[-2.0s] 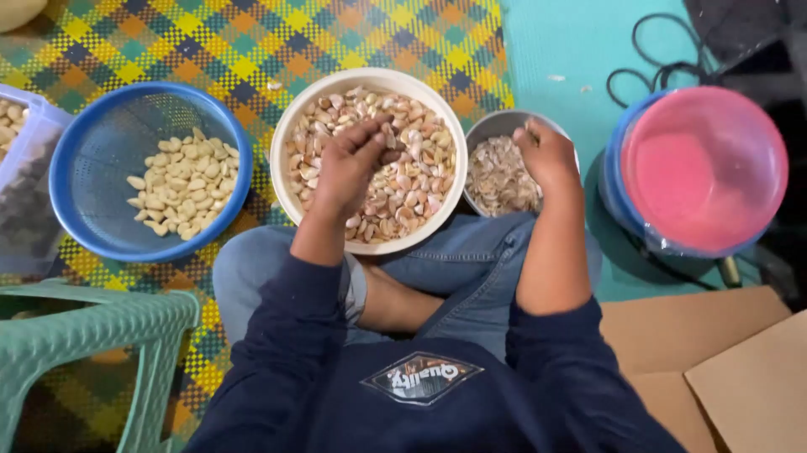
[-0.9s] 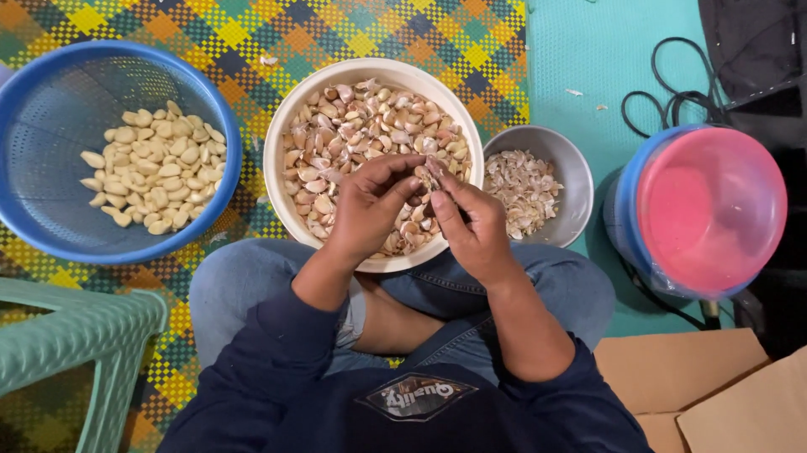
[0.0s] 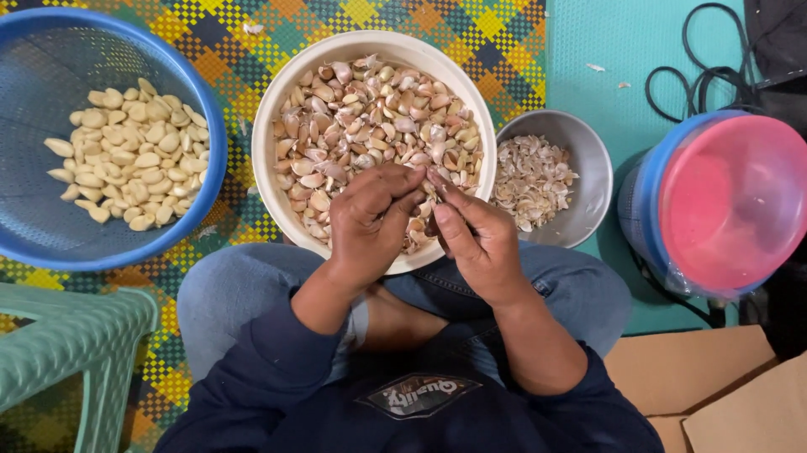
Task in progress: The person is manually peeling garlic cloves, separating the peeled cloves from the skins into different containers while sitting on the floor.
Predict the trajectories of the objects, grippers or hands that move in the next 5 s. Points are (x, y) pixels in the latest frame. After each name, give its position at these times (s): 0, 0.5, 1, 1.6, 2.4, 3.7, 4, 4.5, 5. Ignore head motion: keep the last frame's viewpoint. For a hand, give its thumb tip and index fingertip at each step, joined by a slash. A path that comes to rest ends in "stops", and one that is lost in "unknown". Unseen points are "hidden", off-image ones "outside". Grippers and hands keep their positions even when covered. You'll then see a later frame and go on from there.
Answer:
small knife with yellow-green and red handle: (441, 205) (432, 201) (439, 203) (442, 215) (434, 202) (461, 190) (474, 176) (433, 201) (433, 197)
garlic clove: (427, 186) (418, 181) (430, 186) (423, 186) (411, 170) (421, 186) (419, 183) (412, 170) (412, 170)
left hand: (424, 189)/(420, 175) (406, 181)/(411, 177) (419, 192)/(420, 179) (426, 190)/(419, 161) (401, 174)/(401, 151) (418, 198)/(412, 164) (416, 197)/(411, 159) (406, 180)/(398, 149) (410, 180)/(399, 151)
right hand: (446, 210)/(435, 178) (438, 196)/(425, 182) (450, 195)/(435, 173) (453, 193)/(442, 173) (434, 215)/(434, 181) (470, 185)/(463, 158) (482, 166)/(468, 160) (439, 204)/(432, 178) (441, 197)/(436, 174)

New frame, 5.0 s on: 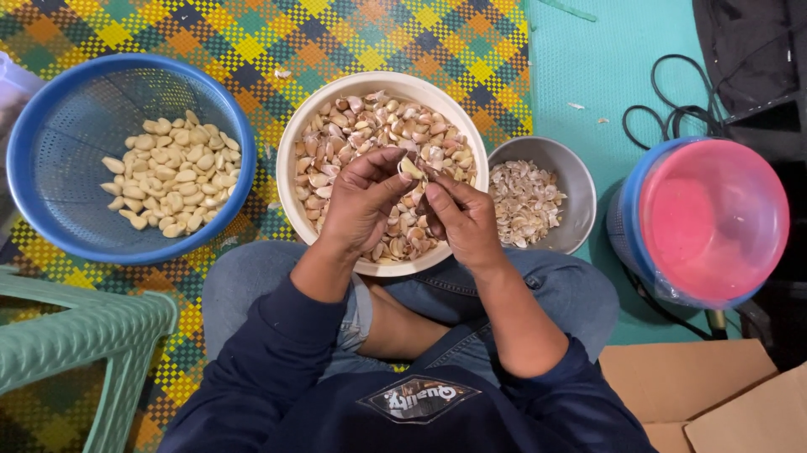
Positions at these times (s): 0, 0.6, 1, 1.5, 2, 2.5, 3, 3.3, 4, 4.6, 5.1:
small knife with yellow-green and red handle: (427, 191) (439, 213) (426, 192) (434, 187) (449, 179) (434, 183) (436, 188) (438, 217) (441, 220) (445, 225) (441, 212)
garlic clove: (410, 167) (412, 172) (407, 165) (412, 173) (422, 187) (421, 178) (413, 174) (407, 177) (408, 171) (404, 180) (416, 169)
left hand: (408, 175)/(399, 152) (410, 178)/(404, 154) (409, 179)/(402, 157) (409, 184)/(403, 162) (419, 192)/(415, 173) (415, 182)/(414, 168) (427, 186)/(415, 160) (421, 183)/(409, 164) (406, 178)/(399, 162) (396, 185)/(399, 172) (423, 179)/(406, 154)
right hand: (434, 190)/(430, 172) (438, 189)/(430, 172) (418, 198)/(419, 173) (435, 189)/(429, 169) (452, 176)/(448, 159) (432, 190)/(428, 170) (436, 184)/(429, 172) (429, 184)/(422, 177) (437, 185)/(433, 184) (434, 192)/(433, 194) (433, 183)/(426, 177)

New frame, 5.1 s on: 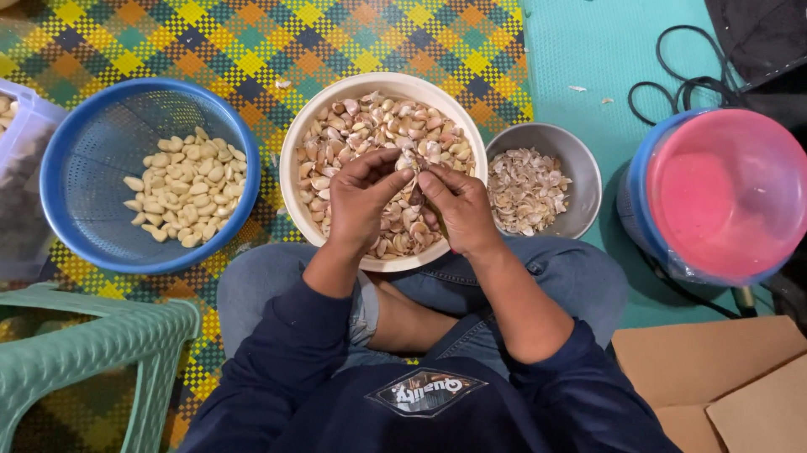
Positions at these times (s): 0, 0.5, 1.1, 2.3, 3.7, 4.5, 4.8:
small knife with yellow-green and red handle: (434, 204) (441, 212) (538, 147) (582, 147) (431, 178) (443, 209) (444, 207)
garlic clove: (406, 164) (406, 166) (393, 154) (392, 153) (414, 167) (420, 169) (413, 164)
left hand: (414, 173)/(396, 150) (413, 173)/(395, 151) (378, 157)/(391, 141) (387, 162)/(383, 145) (412, 176)/(407, 162) (422, 178)/(418, 169) (409, 173)/(404, 159)
right hand: (424, 176)/(417, 171) (425, 174)/(423, 168) (524, 135)/(521, 121) (560, 144)/(582, 149) (422, 176)/(421, 161) (434, 174)/(426, 177) (434, 170)/(429, 175)

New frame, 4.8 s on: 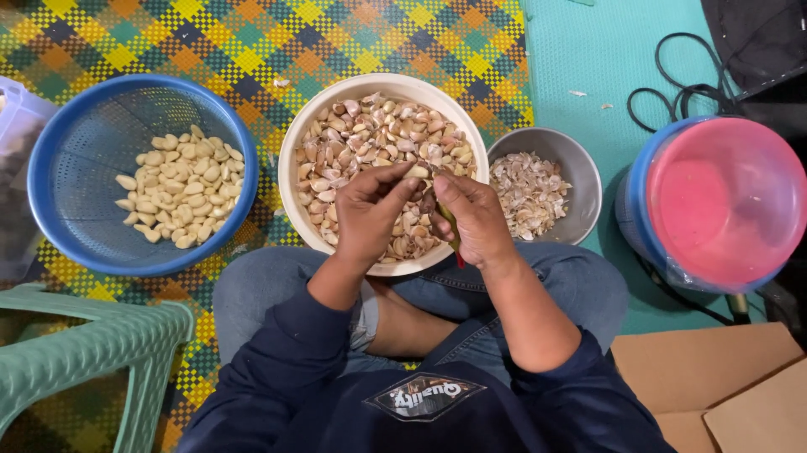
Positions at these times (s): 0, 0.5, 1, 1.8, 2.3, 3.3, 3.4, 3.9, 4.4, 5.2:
small knife with yellow-green and red handle: (448, 216) (441, 214) (426, 190) (424, 187) (424, 193) (556, 137) (557, 140) (543, 149) (456, 182) (425, 190)
garlic clove: hidden hidden hidden hidden hidden hidden hidden (380, 164) (428, 171) (412, 185)
left hand: (413, 181)/(408, 166) (413, 182)/(404, 167) (399, 172)/(401, 155) (406, 184)/(398, 157) (421, 187)/(405, 166) (356, 155)/(369, 151) (355, 171)/(372, 180) (382, 170)/(383, 167) (422, 179)/(419, 161) (417, 193)/(411, 174)
right hand: (438, 179)/(433, 183) (435, 182)/(427, 169) (420, 195)/(417, 170) (424, 192)/(419, 171) (413, 195)/(414, 172) (552, 136)/(553, 115) (551, 137)/(553, 118) (532, 145)/(532, 128) (456, 188)/(447, 169) (425, 196)/(415, 170)

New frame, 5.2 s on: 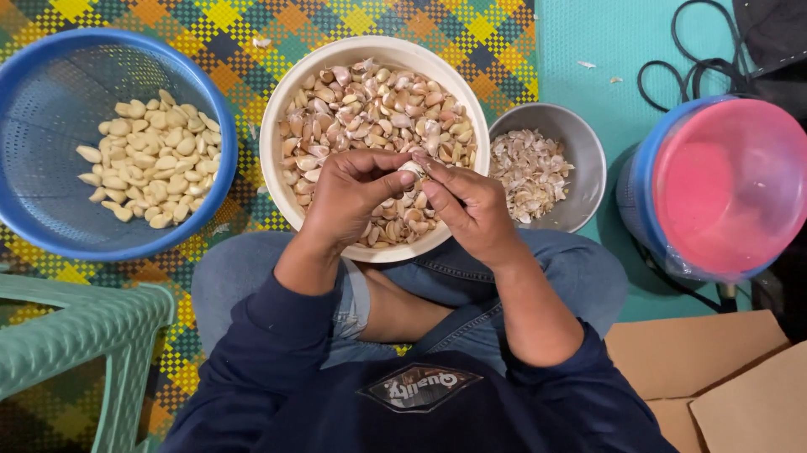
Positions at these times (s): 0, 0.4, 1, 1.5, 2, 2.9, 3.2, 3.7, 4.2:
small knife with yellow-green and red handle: (426, 179) (419, 187) (440, 215) (440, 210) (453, 197) (432, 172) stops
left hand: (416, 178)/(409, 156) (409, 185)/(406, 163) (396, 181)/(392, 158) (420, 174)/(403, 146) (397, 159)/(404, 141) (406, 161)/(406, 147) (402, 161)/(400, 149) (403, 160)/(398, 155) (404, 162)/(398, 158)
right hand: (427, 185)/(416, 155) (416, 194)/(408, 165) (433, 180)/(420, 186) (440, 169)/(430, 183) (454, 162)/(443, 173) (417, 187)/(420, 146) (418, 185)/(420, 144) (419, 187)/(422, 151) (425, 189)/(422, 152)

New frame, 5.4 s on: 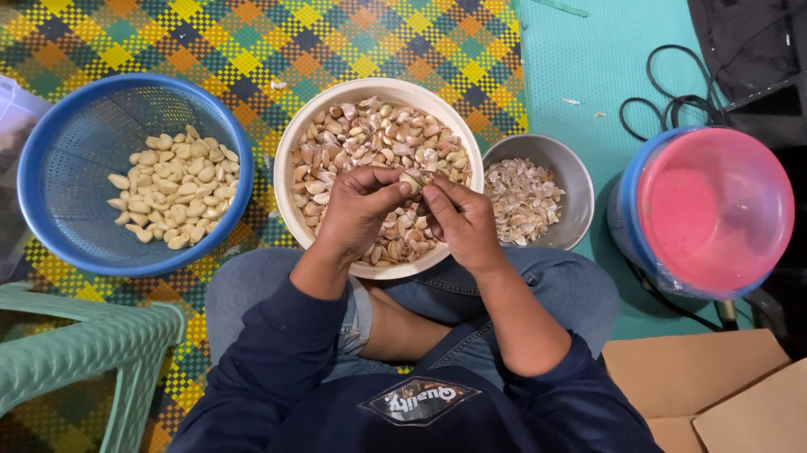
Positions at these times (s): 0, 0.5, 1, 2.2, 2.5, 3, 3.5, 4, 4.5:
small knife with yellow-green and red handle: (430, 189) (430, 190) (461, 195) (432, 189) (434, 190) (435, 190) (436, 191) (434, 196) (442, 209)
garlic clove: (410, 182) (408, 179) (404, 165) (413, 183) (415, 182) (417, 186) (418, 189) (418, 190) (423, 206)
left hand: (410, 186)/(405, 174) (409, 184)/(404, 169) (395, 175)/(396, 154) (412, 193)/(401, 181) (416, 194)/(405, 183) (418, 200)/(407, 189) (419, 203)/(408, 191) (415, 201)/(406, 193) (414, 213)/(407, 204)
right hand: (431, 191)/(420, 181) (430, 188)/(422, 180) (460, 167)/(452, 175) (422, 199)/(426, 173) (428, 193)/(425, 171) (431, 193)/(426, 174) (429, 194)/(426, 178) (427, 201)/(425, 181) (441, 209)/(430, 196)

